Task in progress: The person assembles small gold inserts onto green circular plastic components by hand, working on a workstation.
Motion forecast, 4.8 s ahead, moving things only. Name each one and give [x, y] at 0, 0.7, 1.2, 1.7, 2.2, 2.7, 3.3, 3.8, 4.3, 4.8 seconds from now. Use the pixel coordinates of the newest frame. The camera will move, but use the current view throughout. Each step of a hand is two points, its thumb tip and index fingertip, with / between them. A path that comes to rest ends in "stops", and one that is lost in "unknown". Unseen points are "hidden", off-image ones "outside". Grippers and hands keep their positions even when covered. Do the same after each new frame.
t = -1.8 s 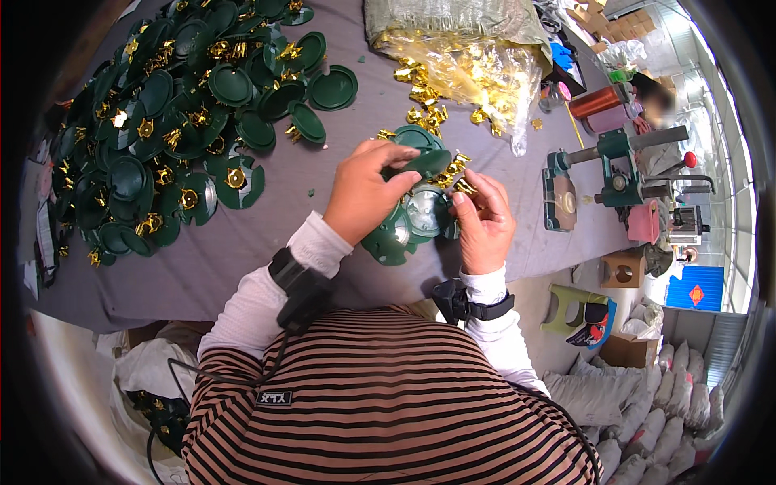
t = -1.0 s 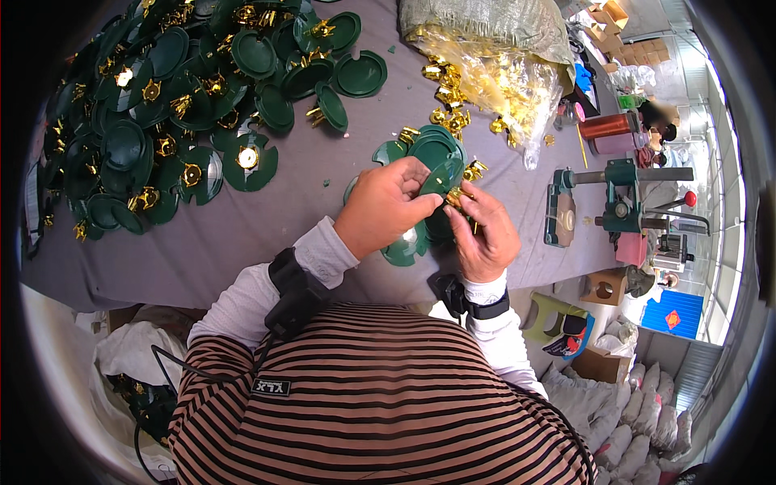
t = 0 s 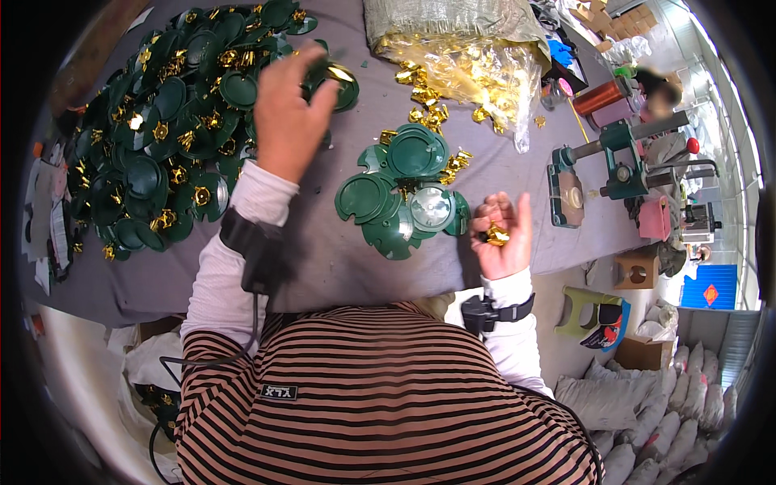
green plastic disc: [325, 73] [322, 48] [322, 48] [322, 48] hidden hidden hidden hidden hidden hidden
gold insert: [341, 74] [331, 54] stops
green plastic disc: [430, 207] [431, 186] [409, 173] [428, 183] hidden hidden hidden hidden hidden hidden
gold insert: [496, 236] [483, 210] [445, 200] [433, 190] hidden hidden hidden hidden hidden hidden
green plastic disc: hidden hidden hidden hidden [410, 151] [420, 149] [420, 176] [420, 179] hidden hidden
gold insert: hidden hidden hidden hidden [475, 207] [463, 199] [429, 187] [424, 192] hidden hidden
green plastic disc: hidden hidden hidden hidden [357, 190] [357, 190] [357, 190] [357, 190] [358, 188] [390, 150]
gold insert: hidden hidden hidden hidden hidden hidden hidden hidden [453, 163] [474, 167]
left hand: [339, 89]/[335, 63] [424, 201]/[425, 183] [403, 181]/[402, 176] [406, 204]/[413, 185] [339, 93]/[328, 56] [407, 167]/[407, 150] [410, 201]/[418, 174] [400, 191]/[416, 168] [353, 187]/[357, 153] [381, 151]/[384, 144]
right hand: [523, 200]/[500, 198] [502, 193]/[485, 183] [435, 204]/[452, 185] [428, 194]/[432, 188] [483, 201]/[480, 185] [461, 205]/[464, 188] [427, 196]/[436, 181] [432, 191]/[430, 179] [444, 174]/[459, 147] [480, 160]/[480, 155]

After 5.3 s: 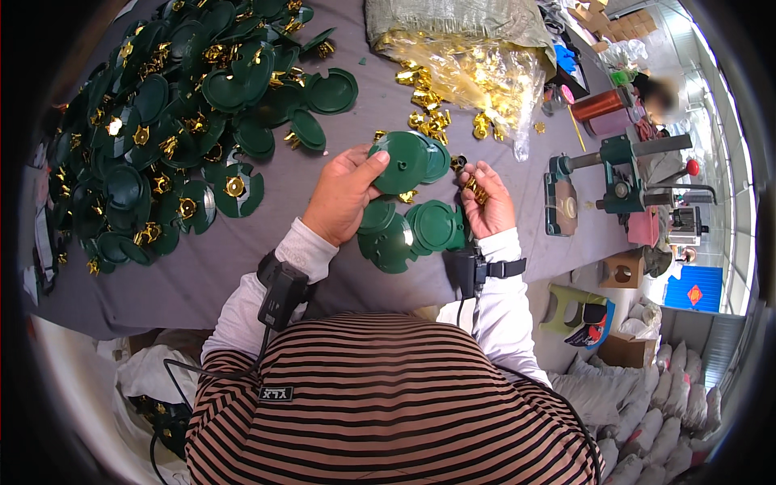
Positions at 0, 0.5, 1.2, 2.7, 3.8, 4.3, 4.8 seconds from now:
gold insert: [474, 186] [458, 168] [425, 181] hidden hidden hidden hidden
green plastic disc: [410, 146] [410, 146] [410, 146] [415, 150] [414, 177] [374, 132] hidden
gold insert: hidden hidden hidden [478, 205] [431, 181] [399, 134] hidden
left hand: [383, 154]/[395, 150] [384, 161]/[392, 150] [398, 174]/[403, 160] [409, 173]/[413, 161] [407, 193]/[406, 178] [376, 138]/[371, 121] [429, 181]/[422, 166]
right hand: [488, 169]/[479, 164] [475, 167]/[468, 151] [424, 190]/[436, 178] [486, 205]/[483, 189] [424, 190]/[434, 173] [464, 160]/[458, 158] [470, 126]/[477, 115]

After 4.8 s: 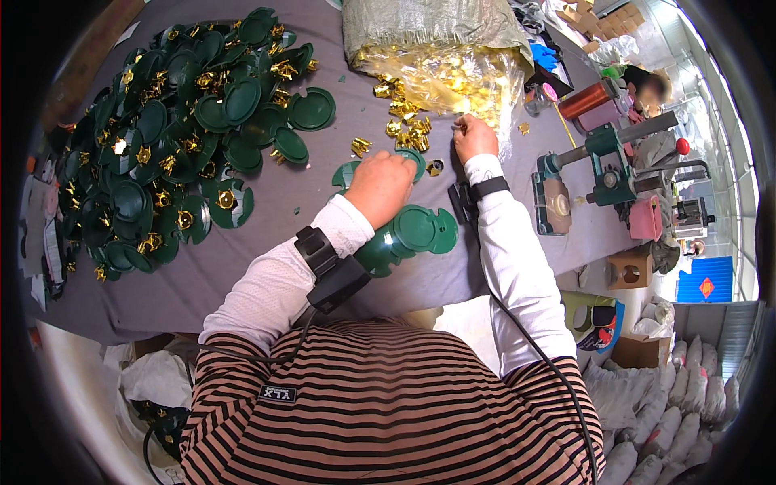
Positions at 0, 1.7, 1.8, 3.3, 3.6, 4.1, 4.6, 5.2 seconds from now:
green plastic disc: [409, 165] [243, 101] [243, 101] [243, 101] [243, 101] hidden hidden hidden
green plastic disc: [348, 176] [359, 184] [362, 184] [378, 183] [383, 185] [292, 96] [226, 72] [226, 72]
gold insert: hidden [441, 212] [441, 214] [385, 194] [391, 193] [308, 98] hidden hidden
green plastic disc: hidden [340, 219] [340, 219] [340, 219] [340, 219] [340, 219] [346, 221] [361, 191]
gold insert: hidden hidden hidden hidden hidden hidden [438, 140] [376, 200]
left hand: [413, 188]/[405, 174] [353, 179]/[360, 160] [356, 185]/[365, 166] [371, 206]/[369, 188] [373, 210]/[375, 189] [290, 114]/[278, 96] [335, 242]/[345, 209] [363, 199]/[365, 186]
right hand: [455, 134]/[462, 122] [453, 209]/[448, 194] [453, 208]/[448, 194] [390, 199]/[393, 182] [390, 199]/[400, 181] [422, 153]/[433, 141] [433, 151]/[442, 140] [379, 212]/[382, 197]

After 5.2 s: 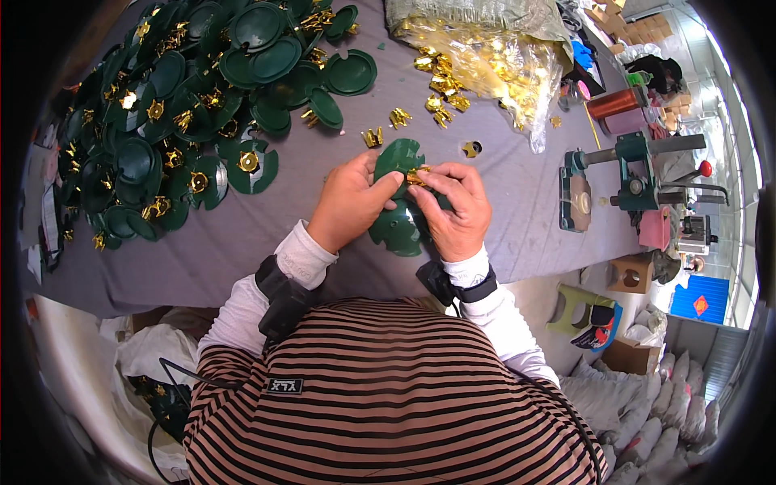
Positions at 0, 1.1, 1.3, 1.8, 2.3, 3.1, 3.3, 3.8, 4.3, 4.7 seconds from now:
green plastic disc: [398, 166] [247, 29] [263, 27] [263, 27] [263, 27] [263, 27] hidden hidden hidden hidden
gold insert: [416, 177] [264, 29] hidden hidden hidden hidden hidden hidden hidden hidden
green plastic disc: [395, 226] [395, 226] [395, 226] [392, 195] [411, 200] [400, 187] [267, 45] [239, 57] stops
gold insert: hidden [433, 171] [433, 161] [441, 198] [423, 207] [408, 196] [299, 55] [248, 46] stops
green plastic disc: hidden [414, 251] [414, 251] [414, 251] [414, 251] [414, 251] [414, 251] [408, 230] [401, 211] [411, 192]
gold insert: hidden hidden hidden hidden hidden hidden [397, 120] [435, 106] [480, 178] [425, 201]
left hand: [400, 175]/[401, 161] [260, 26]/outside [369, 164]/[370, 119] [394, 206]/[383, 169] [410, 216]/[408, 183] [398, 207]/[396, 177] [274, 69]/[252, 30] [392, 233]/[403, 196] [390, 217]/[385, 193] [403, 202]/[395, 183]
right hand: [417, 190]/[424, 175] [424, 174]/[432, 156] [421, 174]/[425, 159] [444, 213]/[453, 195] [429, 221]/[432, 209] [421, 202]/[422, 188] [399, 152]/[408, 123] [429, 113]/[428, 114] [479, 187]/[482, 186] [422, 213]/[434, 195]

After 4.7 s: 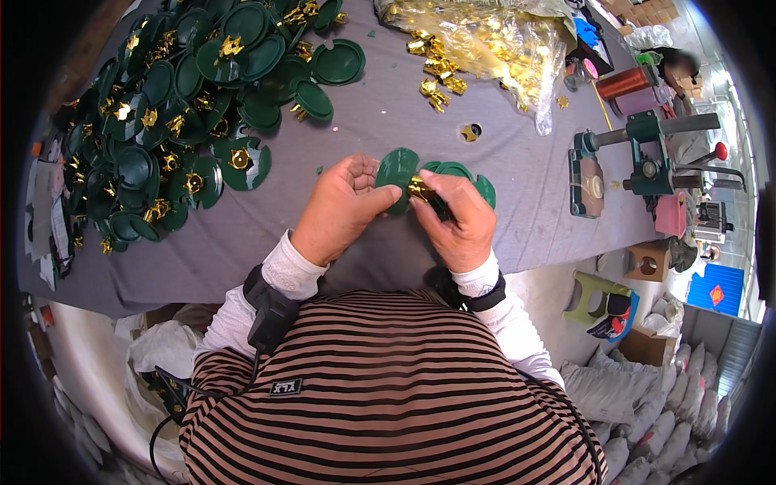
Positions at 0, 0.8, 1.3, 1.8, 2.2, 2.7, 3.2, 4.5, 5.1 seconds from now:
green plastic disc: [396, 179] [268, 65] hidden hidden hidden hidden hidden hidden hidden
gold insert: [420, 188] [294, 54] [233, 22] [233, 22] [233, 22] [233, 22] hidden hidden hidden
green plastic disc: [454, 187] [454, 187] [455, 182] [406, 182] [404, 178] [421, 198] [405, 211] [219, 37] [219, 37]
gold insert: hidden [514, 240] [518, 218] [474, 196] [448, 206] [434, 210] [422, 217] [211, 38] [211, 38]
green plastic disc: hidden hidden hidden [438, 179] [438, 179] [438, 179] [438, 179] [412, 161] [430, 188]
gold insert: hidden hidden hidden hidden hidden hidden hidden [448, 178] [440, 192]
left hand: [396, 190]/[389, 170] [276, 69]/[259, 43] [418, 199]/[428, 184] [400, 181]/[395, 168] [399, 194]/[396, 184] [411, 226]/[416, 205] [405, 228]/[411, 208] [400, 166]/[403, 150] [411, 207]/[427, 187]
right hand: [418, 201]/[428, 181] [540, 192]/[518, 183] [523, 207]/[520, 194] [461, 206]/[471, 178] [437, 213]/[457, 188] [426, 215]/[446, 206] [437, 200]/[426, 206] [441, 190]/[457, 169] [432, 198]/[446, 196]

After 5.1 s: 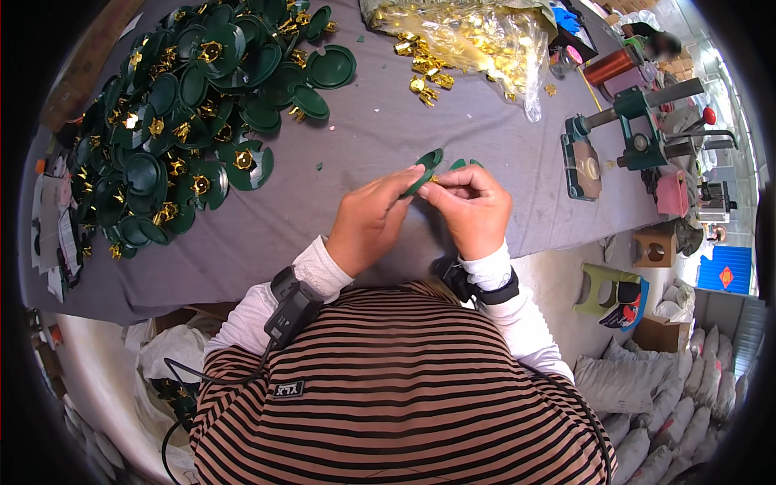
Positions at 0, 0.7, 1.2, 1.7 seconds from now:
green plastic disc: [466, 167] [466, 167] [472, 182] [447, 177]
gold insert: [428, 96] [432, 86] [514, 173] [459, 186]
left hand: [406, 196]/[420, 174] [313, 65]/[315, 35] [456, 202]/[472, 162] [432, 198]/[433, 168]
right hand: [426, 186]/[439, 183] [426, 106]/[437, 92] [519, 175]/[517, 167] [455, 199]/[459, 186]

